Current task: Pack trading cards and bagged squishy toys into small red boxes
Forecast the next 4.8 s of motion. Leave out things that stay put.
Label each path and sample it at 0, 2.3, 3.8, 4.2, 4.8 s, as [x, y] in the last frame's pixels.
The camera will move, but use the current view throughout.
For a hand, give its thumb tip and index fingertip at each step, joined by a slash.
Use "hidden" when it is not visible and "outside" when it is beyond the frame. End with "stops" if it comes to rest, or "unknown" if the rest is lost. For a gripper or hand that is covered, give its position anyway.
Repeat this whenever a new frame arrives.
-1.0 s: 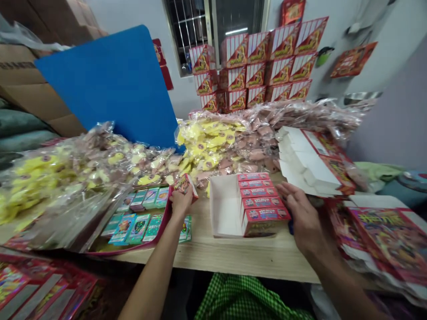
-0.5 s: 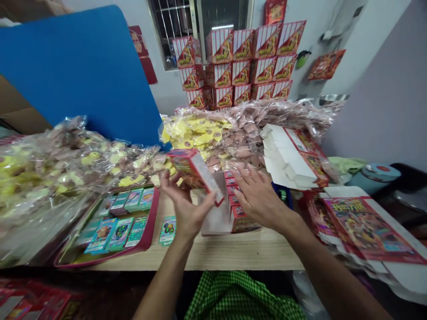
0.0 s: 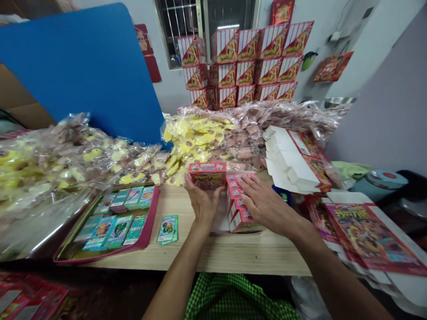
stack of small red boxes: hidden outside [216, 203] [218, 195] [213, 199]
left hand: [220, 186]/[187, 174] outside [216, 227]/[211, 207] [217, 227]/[206, 191] [206, 224]/[202, 207]
right hand: [241, 197]/[236, 181] [1, 304]/outside [239, 192]/[238, 177] [237, 191]/[234, 174] [222, 205]/[210, 198]

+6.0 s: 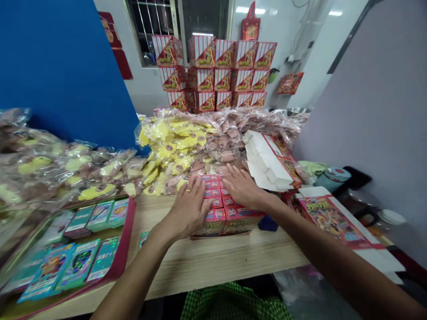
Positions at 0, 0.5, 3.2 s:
left hand: [207, 198]/[204, 182] [205, 190]/[208, 186] [172, 173]/[166, 173]
right hand: [225, 180]/[224, 168] [233, 193]/[226, 181] unknown

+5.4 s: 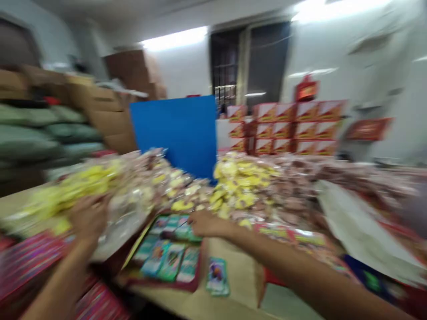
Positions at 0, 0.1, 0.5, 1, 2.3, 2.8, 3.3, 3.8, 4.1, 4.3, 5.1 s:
clear plastic bag: hidden [118, 216] [128, 207] [143, 236] [209, 266] [348, 305] outside outside outside outside outside

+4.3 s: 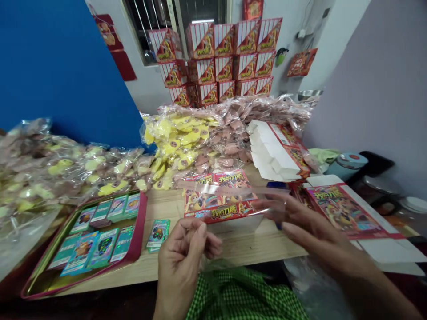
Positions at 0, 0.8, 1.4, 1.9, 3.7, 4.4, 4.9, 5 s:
clear plastic bag: [237, 240] [237, 251] [227, 253] [229, 243] [256, 248] [228, 255] [220, 270] [220, 267]
left hand: [204, 228]/[205, 231] [218, 256]/[211, 242] [204, 236]/[200, 242] [194, 224]/[198, 229] [188, 208]/[186, 209] [177, 242]/[173, 208] [182, 231]/[184, 229] [181, 226]/[180, 221]
right hand: [278, 219]/[262, 199] [264, 215]/[260, 225] [254, 211]/[254, 223] [263, 198]/[264, 200] unknown

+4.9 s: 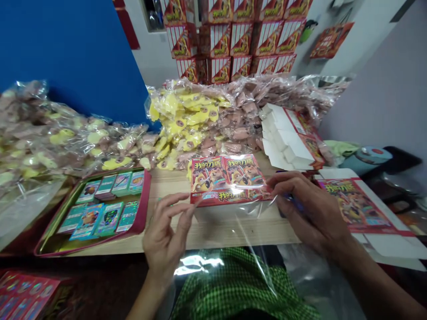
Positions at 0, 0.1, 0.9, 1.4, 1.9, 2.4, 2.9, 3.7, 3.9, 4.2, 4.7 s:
clear plastic bag: [230, 249] [230, 245] [241, 243] [237, 207] [237, 183] [298, 95] [232, 140] [233, 151] [231, 153] [233, 155] [233, 167]
left hand: [190, 209]/[193, 207] [190, 203]/[189, 199] [198, 196]/[198, 193] [188, 165]/[186, 167] [201, 146]/[196, 150] outside [213, 152]/[204, 158] [199, 143]/[193, 147] [198, 153]/[190, 160] [198, 160]/[191, 167] [199, 191]/[190, 197]
right hand: [278, 196]/[274, 199] [278, 194]/[278, 198] [275, 184]/[277, 193] [282, 159]/[292, 123] [272, 240]/[226, 226] [259, 206]/[216, 176] unknown

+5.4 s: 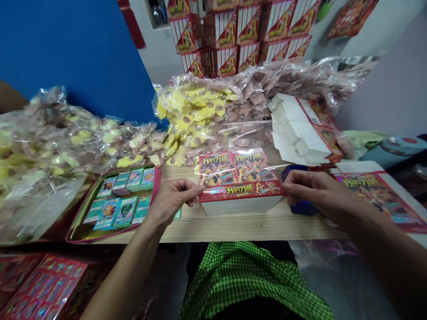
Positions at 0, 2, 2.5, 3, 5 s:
red and white display carton: [239, 180] [239, 180] [239, 180] [239, 180] [241, 194]
clear plastic bag: [239, 160] [226, 150] [235, 143] [226, 135] [237, 177]
right hand: [276, 185]/[289, 193] [248, 144]/[250, 150] [259, 130]/[257, 123] [253, 131]/[251, 114] [270, 174]/[274, 179]

